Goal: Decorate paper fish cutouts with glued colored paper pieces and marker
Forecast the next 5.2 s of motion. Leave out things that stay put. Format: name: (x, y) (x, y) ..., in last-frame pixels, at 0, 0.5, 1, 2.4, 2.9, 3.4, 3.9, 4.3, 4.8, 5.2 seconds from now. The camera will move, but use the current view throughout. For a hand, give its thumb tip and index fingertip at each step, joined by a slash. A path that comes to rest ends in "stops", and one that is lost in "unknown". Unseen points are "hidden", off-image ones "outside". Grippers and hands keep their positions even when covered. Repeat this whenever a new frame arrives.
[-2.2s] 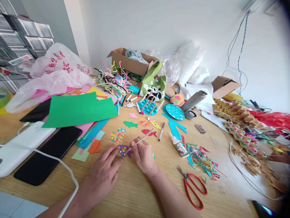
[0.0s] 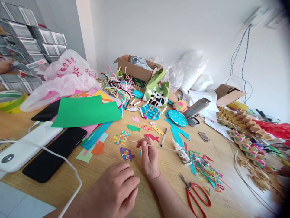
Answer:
thin wooden stick: (156, 147) (144, 135) (142, 136) (145, 141) (142, 142) stops
left hand: (132, 188)/(136, 193) (134, 181)/(134, 186) (131, 174)/(132, 175) (130, 172)/(128, 176) stops
right hand: (144, 141)/(137, 147) (136, 134)/(132, 142) (133, 135)/(130, 143) (138, 141)/(136, 150) stops

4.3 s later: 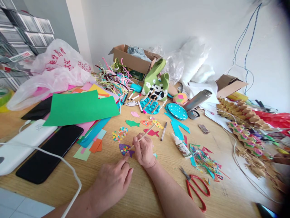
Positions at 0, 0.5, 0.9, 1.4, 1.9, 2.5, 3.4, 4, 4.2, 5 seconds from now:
left hand: (130, 168)/(127, 172) (130, 168)/(128, 172) (129, 168)/(128, 172) (129, 168)/(128, 172) (129, 168)/(128, 172) (129, 168)/(128, 171) (129, 165)/(125, 173) (124, 160)/(123, 162) stops

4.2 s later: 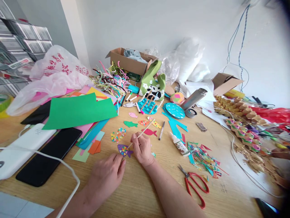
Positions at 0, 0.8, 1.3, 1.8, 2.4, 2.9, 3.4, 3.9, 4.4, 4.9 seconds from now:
thin wooden stick: (140, 134) (138, 135) (144, 150) (137, 160) (139, 159) (155, 155) (158, 153) (156, 157) (146, 136) (142, 113)
purple paper fish with colored pieces: (124, 150) (124, 150) (124, 151) (123, 150) (126, 150) (134, 141) (133, 144) (132, 147) (142, 174) (144, 177)
left hand: (122, 160)/(121, 162) (122, 160)/(122, 162) (117, 155)/(119, 155) (117, 150)/(118, 150) (118, 147)/(123, 144) (132, 135)/(130, 139) (132, 141)/(132, 144) (134, 145)/(133, 149) (143, 172)/(141, 173) (144, 177)/(143, 175)
right hand: (134, 134)/(132, 145) (133, 135)/(132, 145) (132, 141)/(132, 144) (133, 152)/(130, 151) (137, 154)/(132, 153) (138, 146)/(142, 143) (142, 144)/(145, 142) (137, 146)/(142, 144) (142, 132)/(137, 135) (129, 117)/(127, 127)

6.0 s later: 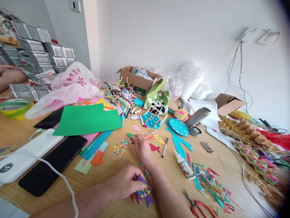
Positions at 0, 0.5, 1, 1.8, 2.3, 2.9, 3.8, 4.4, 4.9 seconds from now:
thin wooden stick: (143, 135) (144, 134) (142, 123) (149, 126) (139, 124) (148, 127) (136, 128) (147, 128) (143, 127)
purple paper fish with colored pieces: (144, 191) (142, 184) (142, 183) (142, 180) (141, 177) (138, 169) (134, 166) (132, 158) (133, 159)
left hand: (146, 188)/(145, 189) (148, 181)/(145, 183) (147, 181)/(144, 183) (147, 176)/(144, 178) (144, 175)/(143, 175) (142, 165)/(140, 167) (136, 161)/(137, 164) (134, 153)/(135, 154) (135, 155)/(136, 157)
right hand: (133, 136)/(131, 145) (137, 132)/(134, 142) (132, 130)/(131, 138) (139, 127)/(134, 136) (130, 131)/(130, 139) (139, 126)/(135, 136) (128, 134)/(128, 140) (139, 127)/(136, 136) (132, 131)/(133, 140)

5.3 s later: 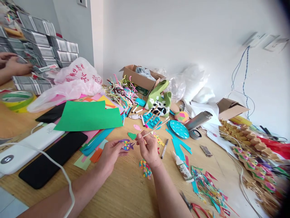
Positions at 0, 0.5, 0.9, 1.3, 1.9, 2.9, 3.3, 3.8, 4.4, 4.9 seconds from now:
thin wooden stick: (150, 132) (149, 134) (147, 129) (141, 129) (145, 128) (150, 131) stops
purple paper fish with colored pieces: (126, 145) (126, 146) (132, 159) (133, 161) (130, 158) (127, 149) stops
left hand: (129, 141)/(130, 143) (129, 141)/(129, 143) (134, 154)/(136, 156) (134, 157)/(136, 161) (133, 154)/(134, 156) (129, 144)/(130, 145) stops
right hand: (139, 134)/(136, 144) (136, 136)/(134, 145) (136, 132)/(134, 140) (131, 132)/(131, 140) (136, 130)/(134, 138) (138, 133)/(134, 143) stops

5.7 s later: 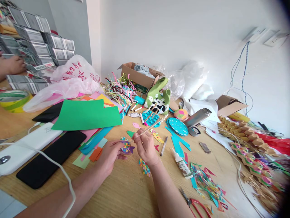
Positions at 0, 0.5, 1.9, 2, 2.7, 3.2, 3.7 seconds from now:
right hand: (135, 133)/(134, 143) (133, 135)/(135, 145) (140, 127)/(133, 136) (139, 127)/(132, 136) (133, 132)/(126, 138) stops

